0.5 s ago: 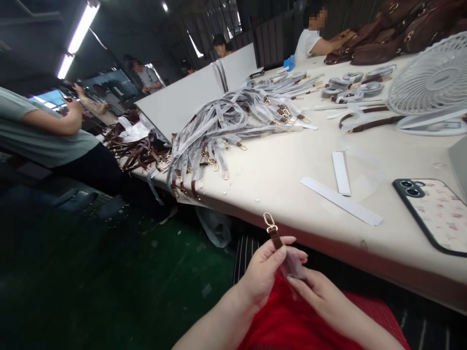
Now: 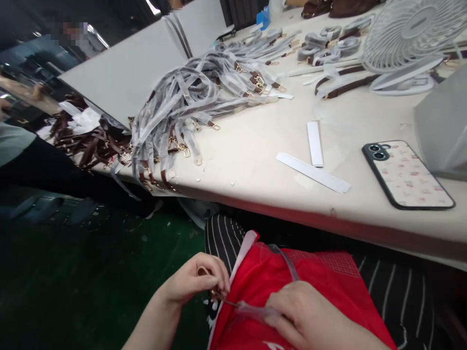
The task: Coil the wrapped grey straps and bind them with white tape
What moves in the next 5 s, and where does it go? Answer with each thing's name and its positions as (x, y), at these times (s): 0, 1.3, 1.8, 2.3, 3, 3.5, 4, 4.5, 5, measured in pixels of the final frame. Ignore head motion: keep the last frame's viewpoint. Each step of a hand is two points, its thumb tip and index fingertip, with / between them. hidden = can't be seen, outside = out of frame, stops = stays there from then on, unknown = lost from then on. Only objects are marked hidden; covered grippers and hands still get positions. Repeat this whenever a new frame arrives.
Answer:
plastic-wrapped brown strap with gold clasps: (252, 311) (241, 252) (245, 271) (244, 266) (231, 237) (190, 223) (261, 253) (247, 255) (200, 230)
left hand: (218, 284)/(224, 290) (214, 212)/(225, 224) (238, 276)/(247, 257) (235, 276)/(229, 293) (199, 224)/(225, 247) (155, 213)/(166, 223) (247, 268)/(251, 250) (227, 233)/(245, 274) (160, 228)/(168, 256)
right hand: (266, 319)/(280, 334) (234, 278)/(243, 289) (242, 301)/(242, 308) (246, 259)/(257, 260) (239, 272)/(231, 270) unknown

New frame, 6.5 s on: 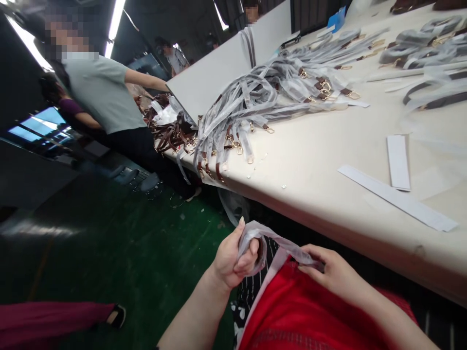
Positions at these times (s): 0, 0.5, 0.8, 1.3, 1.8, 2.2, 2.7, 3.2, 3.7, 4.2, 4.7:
plastic-wrapped brown strap with gold clasps: (263, 234) (236, 213) (236, 210) (283, 241) (282, 280) (260, 276) (271, 272) (296, 272) (287, 257) (315, 284) (317, 294)
left hand: (243, 220)/(254, 251) (207, 208)/(217, 221) (206, 197)/(219, 192) (293, 267)/(284, 233) (285, 273)/(275, 302) (247, 254)/(256, 300) (253, 237)/(271, 260) (301, 278)/(302, 255) (284, 239)/(282, 233) (311, 272)/(312, 255) (314, 275)/(322, 270)
right hand: (302, 266)/(296, 261) (307, 257)/(305, 264) (301, 269)/(299, 278) (319, 275)/(320, 279) (296, 265)/(285, 261) (268, 276)/(265, 275) (274, 277)/(273, 272) (299, 285)/(300, 276) (291, 268)/(290, 256) (312, 283)/(314, 285) (322, 290)/(316, 284)

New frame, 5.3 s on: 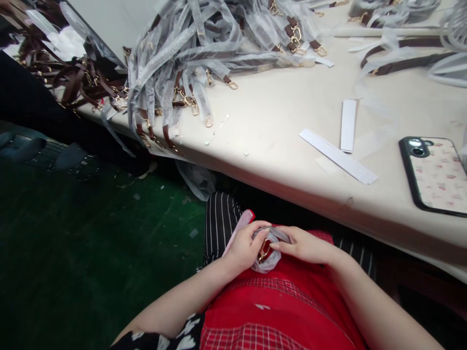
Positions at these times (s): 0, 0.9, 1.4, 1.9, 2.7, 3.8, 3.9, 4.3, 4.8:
plastic-wrapped brown strap with gold clasps: (269, 249) (271, 250) (274, 260) (273, 262) (277, 271) (279, 271) (279, 270) (284, 271) (287, 274)
white paper strip: hidden outside (392, 213) (295, 274) (272, 237) (277, 242) (278, 240) (283, 247) (285, 251)
left hand: (267, 230)/(271, 226) (266, 233)/(269, 230) (274, 237)/(276, 237) (269, 237)/(277, 237) (275, 245)/(285, 250) (277, 246)/(280, 254) (278, 245)/(281, 257) (282, 254)/(277, 247) (285, 263)/(279, 249)
right hand: (271, 245)/(271, 244) outside (412, 238)/(394, 235) (303, 278)/(321, 297) (281, 250)/(283, 255) (278, 235)/(280, 244) (279, 236)/(280, 245) (288, 242)/(285, 250) (282, 258)/(285, 256)

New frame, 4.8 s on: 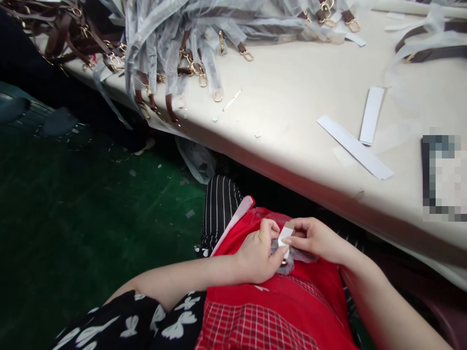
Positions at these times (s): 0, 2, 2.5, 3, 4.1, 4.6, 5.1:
plastic-wrapped brown strap with gold clasps: (285, 259) hidden (280, 205) (284, 205) (279, 224) (282, 221) (283, 231)
white paper strip: (285, 237) hidden (278, 212) (283, 216) (274, 215) (277, 218) (278, 222)
piece of clear tape: hidden outside outside (290, 222) hidden hidden hidden
right hand: (282, 243)/(284, 242) outside (440, 212)/(424, 212) (299, 229)/(294, 238) (295, 231)/(287, 225) (295, 236)/(282, 224) (302, 233)/(296, 205)

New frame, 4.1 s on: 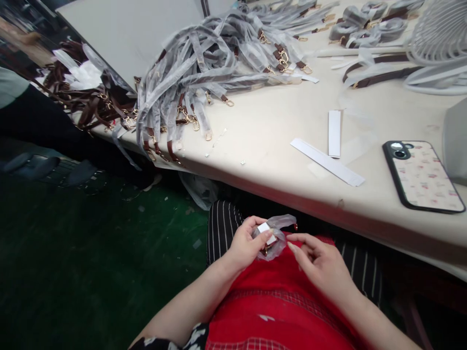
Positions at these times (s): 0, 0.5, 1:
left hand: (276, 232)/(269, 228) (281, 243)/(275, 231) (283, 240)/(275, 236)
right hand: (288, 246)/(283, 242) (288, 252)/(277, 242) (295, 248)/(284, 221)

